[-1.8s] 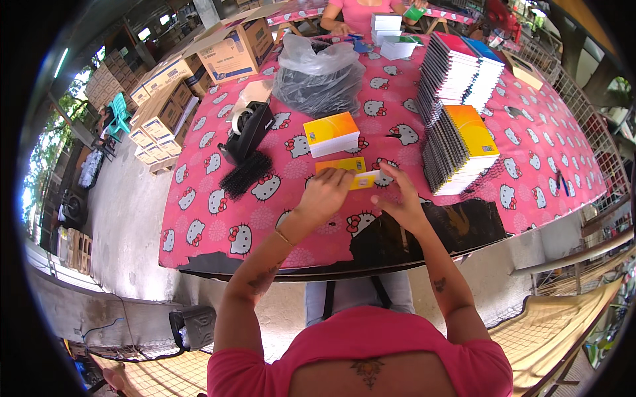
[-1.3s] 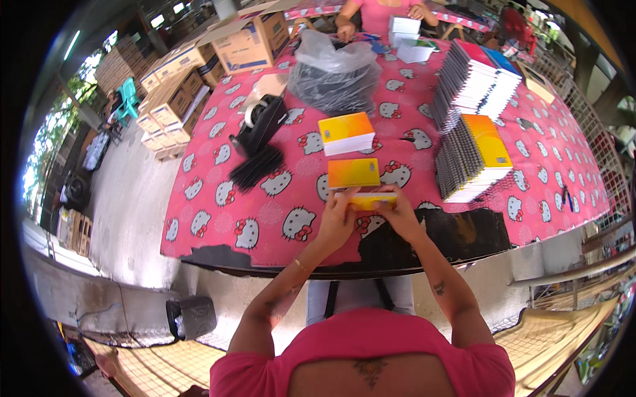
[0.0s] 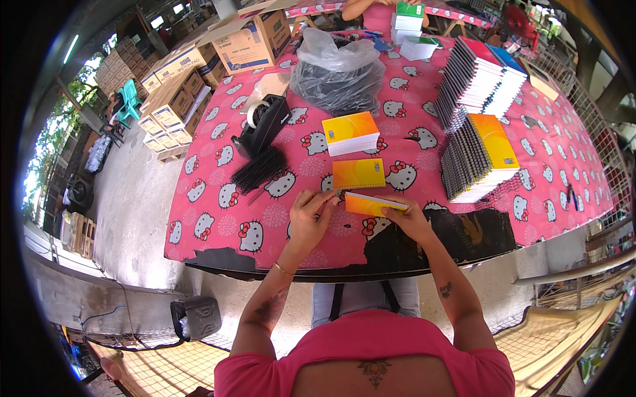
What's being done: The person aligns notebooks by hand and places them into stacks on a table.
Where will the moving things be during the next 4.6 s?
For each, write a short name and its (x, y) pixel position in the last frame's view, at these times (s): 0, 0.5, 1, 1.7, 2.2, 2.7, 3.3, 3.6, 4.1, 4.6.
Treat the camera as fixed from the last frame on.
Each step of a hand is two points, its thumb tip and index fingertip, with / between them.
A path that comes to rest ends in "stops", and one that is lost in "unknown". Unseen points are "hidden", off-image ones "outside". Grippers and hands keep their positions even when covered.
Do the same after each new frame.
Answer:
yellow-orange notebook: (375, 205) (377, 212) (378, 209) (377, 217) (381, 209) (369, 208) (388, 216) (389, 217) (396, 210) (465, 162)
black spiral binding coil: (335, 196) (343, 201) (348, 189) (365, 203) (329, 200) (360, 206) hidden hidden hidden hidden
left hand: (332, 201)/(334, 192) (344, 209)/(345, 196) (369, 228)/(351, 194) (379, 216)/(358, 175) (390, 227)/(376, 186) (394, 239)/(385, 199) (387, 212)/(387, 201) (391, 217)/(391, 206) (390, 207)/(394, 195) (447, 155)/(448, 139)
right hand: (383, 211)/(376, 199) (387, 214)/(379, 203) (382, 213)/(377, 201) (379, 216)/(374, 204) (380, 215)/(373, 201) (378, 216)/(372, 209) (399, 211)/(395, 206) (401, 212)/(398, 208) (403, 208)/(404, 196) (484, 197)/(509, 169)

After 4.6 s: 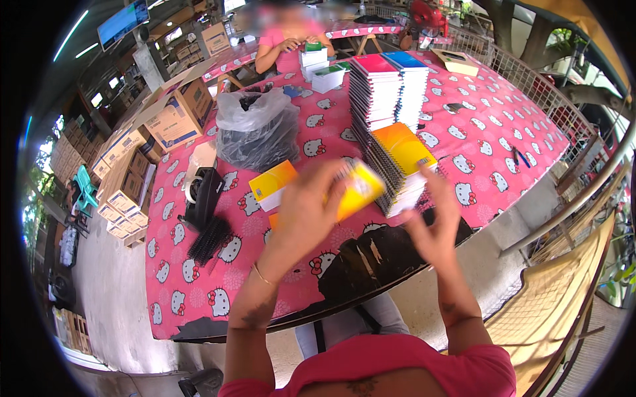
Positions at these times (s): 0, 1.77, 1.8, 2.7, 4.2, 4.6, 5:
yellow-orange notebook: (355, 189) (402, 146) stops
yellow-orange notebook: (275, 220) (324, 273) (328, 287) (314, 244) (320, 244) stops
black spiral binding coil: hidden hidden hidden hidden (281, 247) (288, 249) (294, 239)
left hand: (346, 184)/(342, 169) (325, 297)/(316, 265) (326, 304)/(319, 273) (273, 248)/(272, 229) (284, 252)/(279, 244) (294, 252)/(290, 237) (302, 254)/(293, 234)
right hand: (400, 207)/(416, 171) (339, 300)/(321, 266) (343, 306)/(324, 276) (322, 241)/(327, 222) (327, 245)/(323, 238) (329, 247)/(324, 240) (333, 248)/(330, 240)

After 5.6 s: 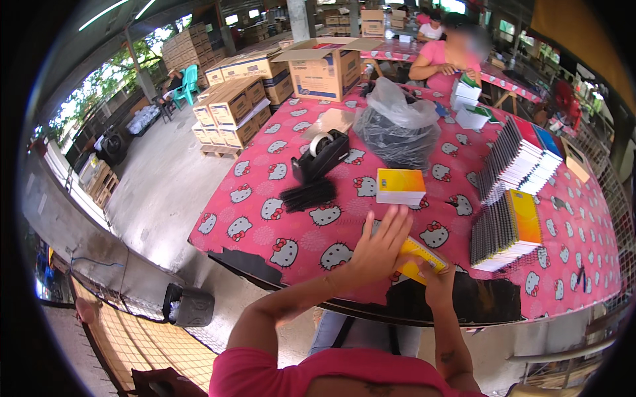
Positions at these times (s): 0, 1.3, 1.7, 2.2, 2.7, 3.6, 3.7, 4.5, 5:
yellow-orange notebook: (415, 258) (407, 256) (405, 260) (412, 261) (415, 261) (401, 253) (401, 255) (420, 273) (527, 214)
black spiral binding coil: (409, 241) (402, 249) (407, 259) hidden hidden (405, 248) (405, 252) hidden hidden
left hand: (410, 263)/(405, 223) (417, 283)/(418, 245) (413, 286)/(413, 253) (410, 281)/(407, 259) (411, 260)/(413, 252) (418, 276)/(422, 245) (417, 274)/(421, 250) (417, 266)/(419, 260) (510, 218)/(522, 217)
right hand: (418, 262)/(418, 255) (408, 266)/(406, 256) (404, 265)/(403, 255) (403, 264)/(401, 259) (403, 263)/(402, 256) (406, 263)/(406, 258) (405, 264)/(407, 259) (430, 265)/(434, 261) (523, 243)/(537, 223)

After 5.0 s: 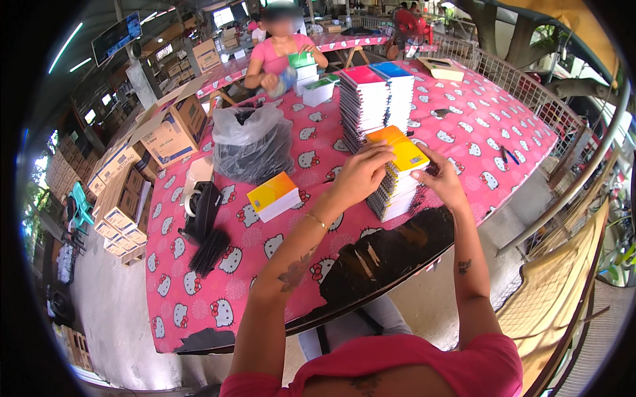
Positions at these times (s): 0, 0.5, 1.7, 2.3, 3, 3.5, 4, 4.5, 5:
stack of unbound yellow notebooks: (273, 196) (275, 197) (264, 202) (266, 205) (278, 239) (292, 236) (291, 237) (288, 241) (288, 241)
yellow-orange notebook: hidden hidden hidden hidden hidden hidden (281, 205) (275, 201) (286, 234)
left hand: (381, 164)/(392, 154) (249, 196)/(238, 196) (250, 204)/(252, 205) (249, 206)/(250, 206) (280, 231)/(296, 216) (296, 225)/(313, 215) (308, 253)/(298, 225) (259, 219)/(239, 194) (283, 257)/(252, 249)
right hand: (411, 175)/(418, 148) (313, 215)/(314, 188) (289, 215)/(290, 198) (300, 215)/(292, 200) (296, 202)/(287, 187) (300, 209)/(299, 198) (295, 212)/(294, 199) (290, 211)/(276, 193) (290, 216)/(291, 199)

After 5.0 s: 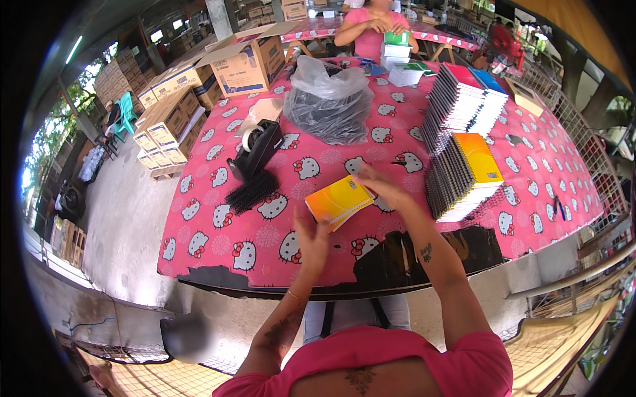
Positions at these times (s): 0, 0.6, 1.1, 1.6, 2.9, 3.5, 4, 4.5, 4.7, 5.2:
stack of unbound yellow notebooks: (340, 206) (344, 190) (346, 182) stops
yellow-orange notebook: (339, 198) (346, 178) (336, 183) (348, 229) (353, 231) (353, 233) (352, 236) (360, 228) (358, 230) (361, 235)
black spiral binding coil: hidden hidden hidden hidden (314, 223) (317, 225) (324, 225) (337, 211) (340, 215) (349, 224)
left hand: (328, 220)/(298, 202) (334, 187)/(319, 165) (322, 188)/(324, 180) (326, 232)/(329, 215) (317, 228)/(313, 217) (320, 228)/(320, 215) (331, 232)/(327, 216) (348, 240)/(330, 207) (347, 225)/(327, 190) (367, 239)/(342, 201)
right hand: (348, 182)/(352, 166) (353, 178)/(364, 175) (349, 235)/(350, 217) (359, 222)/(360, 207) (361, 234)/(356, 223) (362, 235)/(356, 227) (362, 236)/(356, 227) (362, 229)/(358, 218) (362, 231)/(358, 218) (358, 235)/(356, 214)

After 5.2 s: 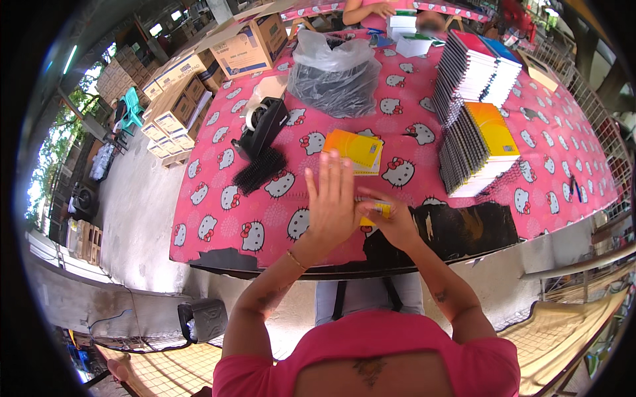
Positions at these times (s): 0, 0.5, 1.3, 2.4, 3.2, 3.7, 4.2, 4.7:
yellow-orange notebook: (370, 212) (361, 208) (378, 213) (516, 102) (491, 127) stops
yellow-orange notebook: (355, 147) (355, 147) (355, 147) (355, 147) (351, 151) (355, 155) (373, 210) (373, 204)
left hand: (376, 217)/(348, 177) (381, 239)/(374, 203) (378, 212)/(379, 203) (516, 100)/(514, 77) (346, 172)/(348, 162) (347, 157)/(349, 149) (346, 208)/(350, 189) (281, 178)/(279, 172)
right hand: (367, 212)/(364, 190) (373, 217)/(366, 208) (394, 215)/(387, 204) (533, 111)/(524, 92) (403, 194)/(401, 176) (388, 184)/(395, 158) (379, 212)/(378, 201) (382, 209)/(376, 197)

